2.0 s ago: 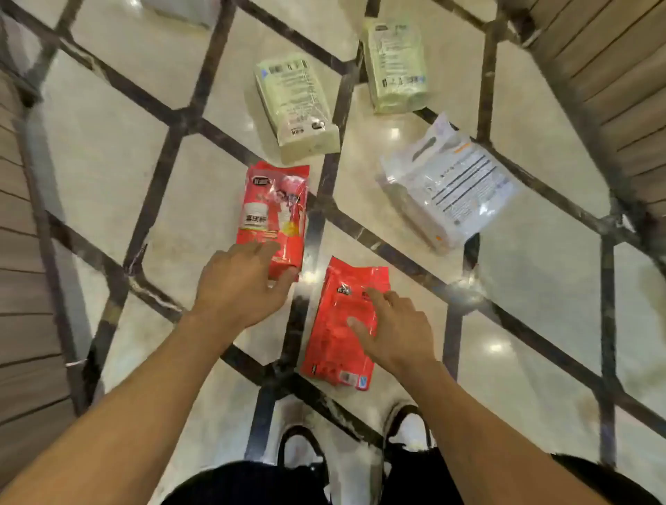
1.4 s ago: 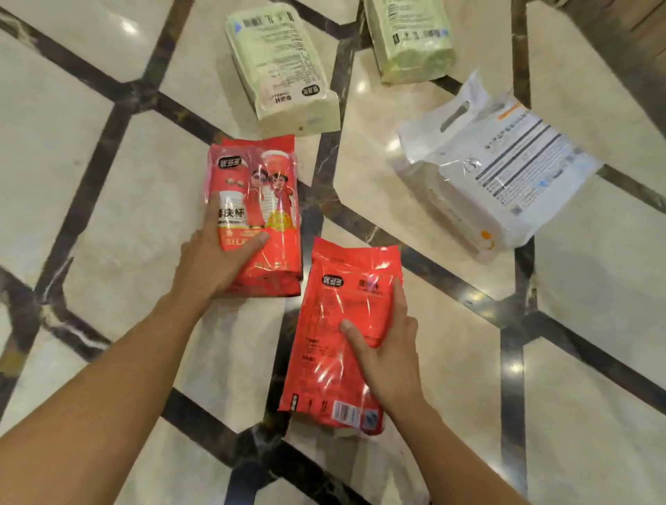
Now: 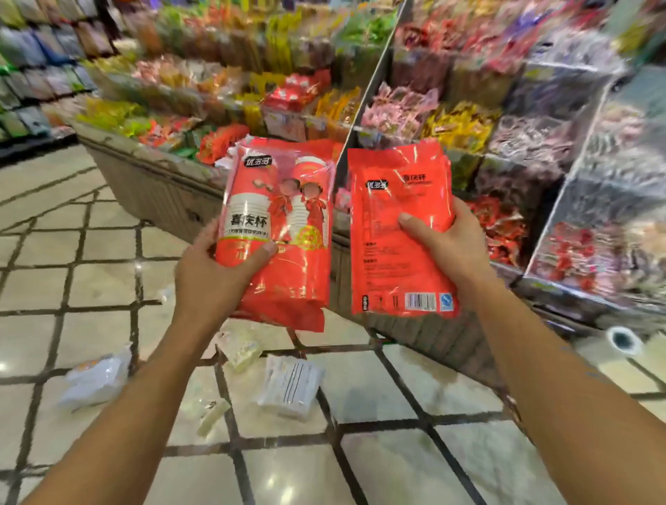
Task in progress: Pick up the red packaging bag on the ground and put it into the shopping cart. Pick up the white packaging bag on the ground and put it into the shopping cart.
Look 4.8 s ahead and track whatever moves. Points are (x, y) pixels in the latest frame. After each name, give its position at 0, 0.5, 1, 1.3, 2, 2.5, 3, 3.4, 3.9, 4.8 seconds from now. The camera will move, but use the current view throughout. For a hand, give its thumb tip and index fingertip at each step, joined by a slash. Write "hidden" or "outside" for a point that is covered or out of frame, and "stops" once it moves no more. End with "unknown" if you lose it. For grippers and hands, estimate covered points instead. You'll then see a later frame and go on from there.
red packaging bag with cartoon cup print: (278, 231) outside hidden hidden outside outside outside outside outside hidden
red packaging bag with text and barcode: (402, 229) outside hidden hidden outside outside outside outside outside hidden
left hand: (270, 248)/(241, 218) outside unknown
right hand: (400, 217)/(422, 202) outside unknown

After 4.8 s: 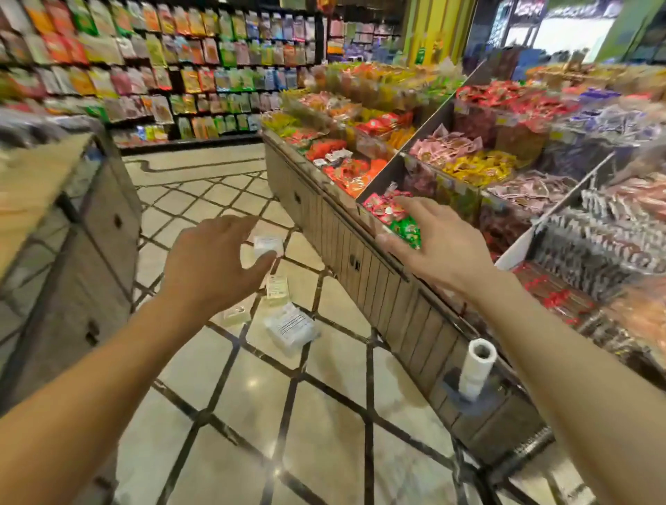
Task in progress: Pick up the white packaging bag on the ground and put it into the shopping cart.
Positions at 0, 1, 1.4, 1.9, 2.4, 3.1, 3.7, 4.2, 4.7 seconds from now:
white packaging bag with cut-out handle: (291, 326) (291, 326) (291, 326) (291, 326) (287, 322) (281, 233) (292, 115) (333, 74) (433, 97)
left hand: (276, 251)/(254, 217) (247, 200)/(237, 194) (258, 219)/(251, 220) (279, 311)/(271, 311) (280, 322)/(270, 320) (276, 233)/(262, 227) (284, 118)/(270, 112) (328, 73)/(325, 65) (431, 92)/(449, 80)
right hand: (377, 230)/(393, 194) (287, 188)/(294, 179) (285, 217)/(290, 212) (293, 301)/(295, 297) (294, 315)/(296, 308) (292, 233)/(301, 227) (304, 117)/(308, 109) (350, 79)/(364, 72) (449, 100)/(481, 96)

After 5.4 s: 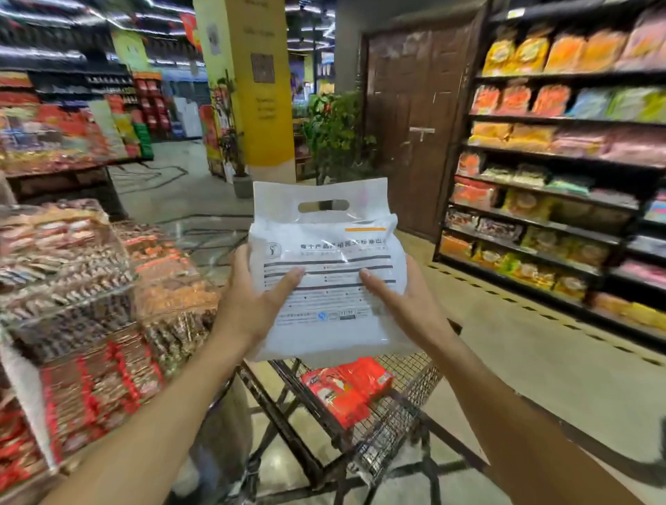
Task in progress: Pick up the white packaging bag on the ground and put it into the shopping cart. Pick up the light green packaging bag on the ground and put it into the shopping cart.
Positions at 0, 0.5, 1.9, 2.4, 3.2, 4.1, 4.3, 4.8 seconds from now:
white packaging bag with cut-out handle: (328, 276) (357, 261) (339, 356) (347, 326) hidden hidden hidden hidden
left hand: (301, 270)/(265, 245) (344, 261)/(318, 260) (329, 369)/(307, 379) (282, 318)/(261, 315) unknown
right hand: (361, 272)/(373, 250) (375, 259)/(379, 249) (345, 357)/(349, 347) (304, 308)/(293, 299) unknown

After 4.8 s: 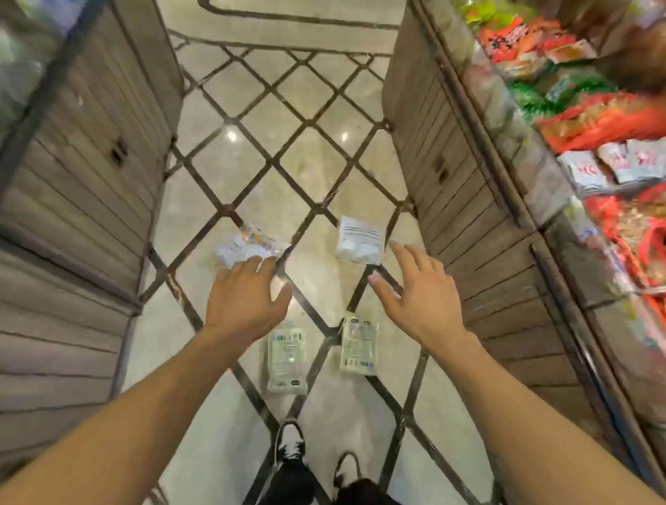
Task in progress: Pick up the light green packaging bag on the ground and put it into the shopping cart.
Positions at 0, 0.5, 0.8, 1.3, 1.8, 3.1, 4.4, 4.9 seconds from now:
light green packaging bag: (287, 359) (287, 359) (287, 359) (291, 361) (316, 313) hidden hidden hidden
light green packaging bag: (359, 345) (359, 345) (359, 345) (347, 343) (371, 311) hidden hidden hidden
left hand: (289, 284)/(270, 267) (293, 352)/(284, 336) (298, 359)/(285, 337) (300, 360)/(287, 334) (325, 312)/(308, 287) unknown
right hand: (372, 273)/(393, 239) (355, 340)/(368, 327) (357, 342)/(370, 328) (346, 339)/(360, 324) (371, 308)/(385, 297) unknown

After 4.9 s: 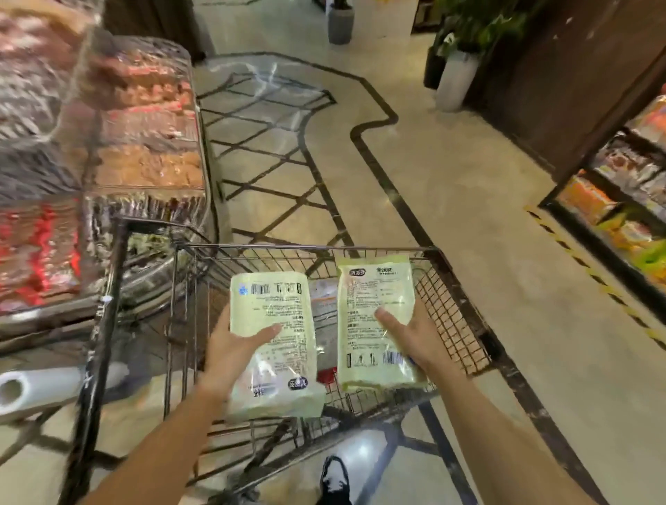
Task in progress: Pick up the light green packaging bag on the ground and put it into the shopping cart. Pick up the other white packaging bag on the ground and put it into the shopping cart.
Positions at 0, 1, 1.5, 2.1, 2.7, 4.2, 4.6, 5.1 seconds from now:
light green packaging bag: (273, 345) (290, 375) (300, 409) hidden hidden hidden hidden hidden
light green packaging bag: (379, 323) (347, 363) (370, 397) hidden hidden hidden hidden hidden
left hand: (282, 332)/(255, 306) (300, 383)/(256, 365) (227, 321)/(196, 287) unknown
right hand: (375, 314)/(389, 297) (344, 361)/(365, 335) (281, 305)/(296, 264) outside unknown

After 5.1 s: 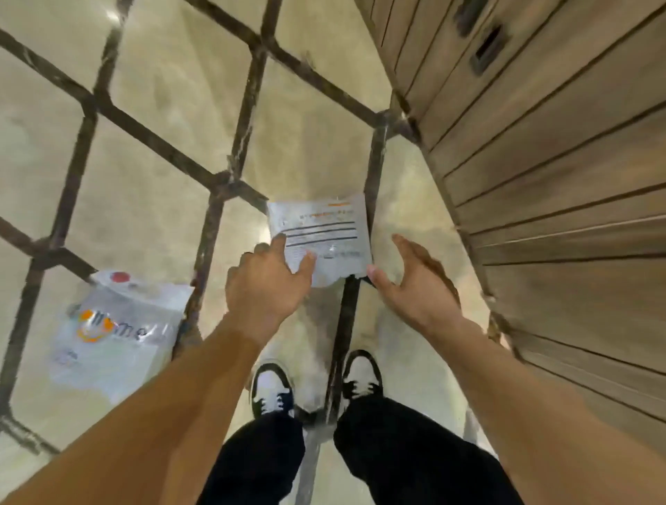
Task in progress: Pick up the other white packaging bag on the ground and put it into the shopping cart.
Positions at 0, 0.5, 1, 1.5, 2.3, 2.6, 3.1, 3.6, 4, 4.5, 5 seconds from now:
left hand: (309, 252)/(282, 238) (304, 217)/(271, 220) (295, 209)/(276, 214) (288, 200)/(258, 200) unknown
right hand: (368, 263)/(388, 234) (336, 214)/(365, 209) (327, 210)/(341, 207) (363, 211)/(379, 213) unknown

